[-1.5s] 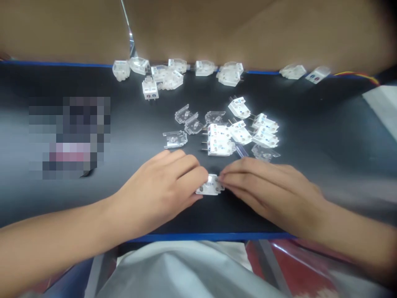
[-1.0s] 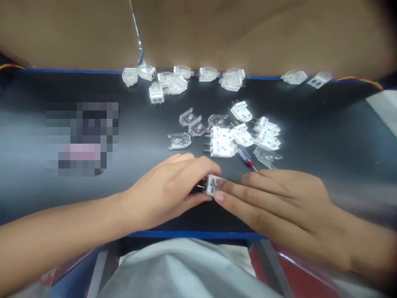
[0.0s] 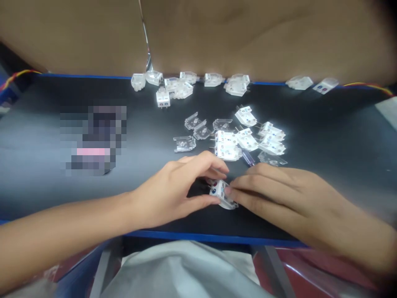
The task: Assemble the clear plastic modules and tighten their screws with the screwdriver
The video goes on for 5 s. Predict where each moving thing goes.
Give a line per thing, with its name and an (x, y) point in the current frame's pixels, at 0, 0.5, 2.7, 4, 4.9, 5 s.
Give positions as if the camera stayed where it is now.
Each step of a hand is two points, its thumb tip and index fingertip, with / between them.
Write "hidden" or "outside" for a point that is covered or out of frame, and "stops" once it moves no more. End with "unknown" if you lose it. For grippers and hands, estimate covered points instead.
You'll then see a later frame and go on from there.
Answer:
white two-pin plug module: (222, 193) (220, 195) (213, 185) (219, 178) stops
clear plastic cover: (185, 144) (185, 144) (185, 144) (192, 149) (224, 185) (227, 193)
left hand: (223, 205)/(227, 180) (224, 205)/(230, 184) (213, 182)/(218, 172) (184, 155)/(183, 151) (210, 185)/(209, 188) (213, 191)/(212, 193)
right hand: (253, 202)/(228, 200) (256, 215)/(215, 205) (236, 201)/(214, 190) (246, 161)/(238, 145) (235, 146)/(239, 143) (234, 145)/(239, 144)

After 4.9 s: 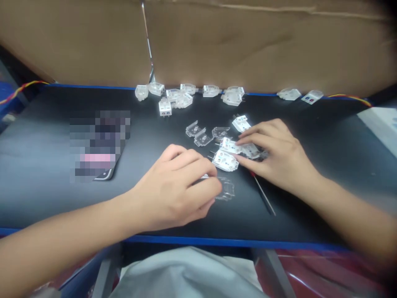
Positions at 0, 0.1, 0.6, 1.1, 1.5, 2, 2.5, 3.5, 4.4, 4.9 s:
white two-pin plug module: (231, 147) (231, 146) (245, 176) (222, 201) (228, 199) (235, 200) (243, 201) hidden (221, 193) (221, 193)
white two-pin plug module: (252, 149) (252, 149) (252, 149) (252, 149) (252, 149) (252, 149) (252, 149) (252, 149) (252, 149) (244, 146)
clear plastic cover: (225, 190) (227, 197) (210, 187) (221, 200) (229, 198) (236, 208) (245, 200) hidden hidden hidden
purple and red screwdriver: (256, 181) (256, 181) (256, 181) (256, 181) (256, 181) (256, 181) (256, 181) (256, 181) (256, 181) (264, 173)
left hand: (211, 189)/(211, 192) (214, 195)/(214, 197) (211, 190)/(221, 181) (228, 208)/(222, 199) (231, 217)/(222, 209) (221, 207)/(213, 215) (231, 210)/(222, 207) (216, 199)/(214, 207) (199, 164)/(204, 139) (201, 166)/(199, 144)
right hand: (233, 152)/(237, 149) (232, 151)/(236, 150) (242, 181)/(251, 175) (224, 208)/(230, 198) (236, 206)/(226, 195) (237, 207)/(227, 187) (233, 210)/(223, 187) (234, 214)/(222, 211) (260, 146)/(266, 153) (247, 156)/(246, 154)

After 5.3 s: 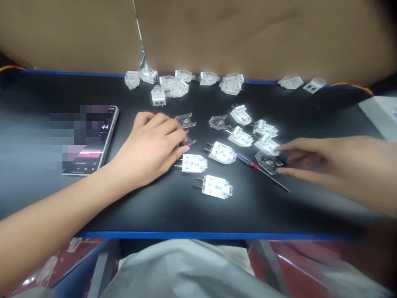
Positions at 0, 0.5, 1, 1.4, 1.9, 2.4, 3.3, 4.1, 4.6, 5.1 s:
white two-pin plug module: (216, 187) (216, 187) (216, 187) (216, 187) (219, 187) (197, 171) (163, 147) stops
white two-pin plug module: (222, 153) (222, 153) (222, 153) (225, 153) (202, 138) stops
white two-pin plug module: (240, 137) (240, 137) (240, 137) (238, 134) (238, 132) (238, 130) hidden (214, 186) (220, 195) hidden
white two-pin plug module: (268, 147) (260, 141) (258, 137) stops
clear plastic cover: (188, 141) (182, 139) (227, 185) (251, 136) (252, 136) (253, 136) hidden hidden hidden hidden
clear plastic cover: (269, 163) (258, 157) hidden hidden hidden hidden (257, 155) stops
left hand: (186, 144)/(179, 145) (182, 144)/(194, 117) (225, 196)/(233, 177) (222, 209)/(224, 163) (214, 189)/(215, 156) (196, 162)/(198, 163) (214, 193)/(208, 208) (211, 184)/(209, 195) (209, 181)/(208, 194) (213, 212)/(216, 203)

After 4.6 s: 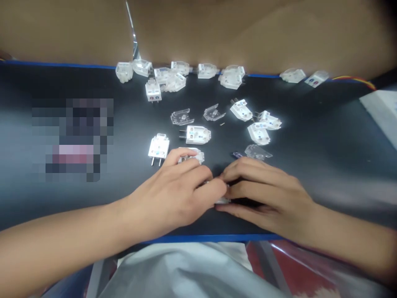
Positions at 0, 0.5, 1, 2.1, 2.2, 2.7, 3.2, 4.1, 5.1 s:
white two-pin plug module: (159, 147) (159, 147) (159, 147) (159, 147) (159, 147) (159, 147) (153, 153) (140, 164) (140, 164)
white two-pin plug module: (220, 197) hidden hidden (213, 182) (213, 182) (213, 182) (210, 175) (212, 158) (212, 158)
white two-pin plug module: (259, 133) (259, 133) (259, 133) (245, 135) (246, 136) (250, 141) (214, 200) (215, 206) (211, 194)
clear plastic cover: (182, 117) (182, 117) (182, 117) (182, 117) (178, 116) (171, 117) (159, 128) (225, 212) (216, 197)
left hand: (208, 183)/(207, 196) (213, 218)/(216, 205) (210, 207)/(210, 206) (186, 140)/(179, 129) (179, 131)/(176, 127) (172, 120)/(167, 126) (166, 130)/(163, 129) (212, 205)/(235, 206) (207, 194)/(203, 203)
right hand: (218, 202)/(227, 204) (231, 207)/(216, 202) (230, 205)/(213, 199) (244, 140)/(243, 132) (242, 143)/(244, 132) (248, 153)/(252, 133) (221, 210)/(221, 204) unknown

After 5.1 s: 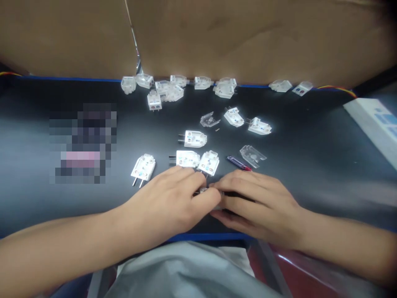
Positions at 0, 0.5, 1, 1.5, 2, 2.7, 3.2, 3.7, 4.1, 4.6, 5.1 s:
white two-pin plug module: (187, 159) (187, 159) (187, 159) (187, 159) (184, 156) (178, 151) stops
white two-pin plug module: (209, 163) (209, 163) (209, 163) (209, 163) (204, 148) (201, 149) stops
white two-pin plug module: (208, 194) (204, 189) (209, 187) (214, 185) (206, 175) (199, 171) (194, 168) stops
white two-pin plug module: (260, 126) (260, 126) (260, 126) (260, 126) (259, 134) (224, 187) (217, 181) (217, 183) (218, 188) (217, 188) (216, 195)
clear plastic cover: (211, 195) (212, 192) (213, 189) (215, 185) hidden hidden hidden hidden hidden hidden hidden
clear plastic cover: (253, 156) (253, 156) (253, 156) (253, 156) (253, 156) (254, 147) (246, 161) (233, 168) (223, 173) (219, 165) (217, 191)
left hand: (204, 193)/(201, 202) (199, 193)/(199, 203) (202, 230)/(215, 214) (205, 194)/(206, 190) (197, 181)/(209, 165) (212, 206)/(218, 193) (210, 199)/(209, 189) (215, 210)/(210, 188) (222, 225)/(214, 185) (209, 191)/(220, 182) (201, 183)/(225, 165)
right hand: (212, 205)/(215, 204) (210, 202)/(216, 203) (227, 219)/(204, 205) (244, 150)/(243, 139) (252, 145)/(259, 129) (247, 155)/(243, 147) (240, 164)/(240, 163) unknown

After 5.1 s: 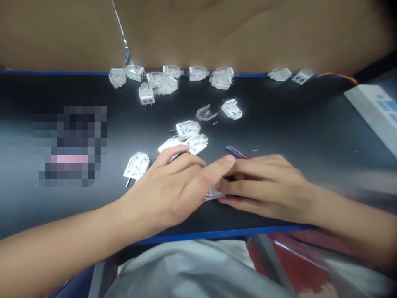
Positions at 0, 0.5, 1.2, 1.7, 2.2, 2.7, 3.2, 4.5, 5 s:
white two-pin plug module: (214, 192) (214, 187) (213, 186) (219, 188) stops
clear plastic cover: (206, 113) (206, 113) (206, 113) (206, 113) (206, 108) (259, 86) (234, 104) (227, 106) (228, 108)
left hand: (199, 181)/(223, 160) (207, 184)/(204, 193) (213, 190)/(207, 199) (208, 194)/(205, 200) (208, 196)/(205, 193) (212, 198)/(210, 191) (211, 199)/(210, 191) (212, 196)/(212, 190) (212, 199)/(211, 192)
right hand: (227, 194)/(220, 191) (222, 189)/(219, 194) (236, 206)/(214, 193) (234, 150)/(230, 139) (206, 113)/(196, 106) (247, 92)/(271, 81) (227, 107)/(238, 112) (217, 109)/(221, 106) (221, 114)/(218, 110)

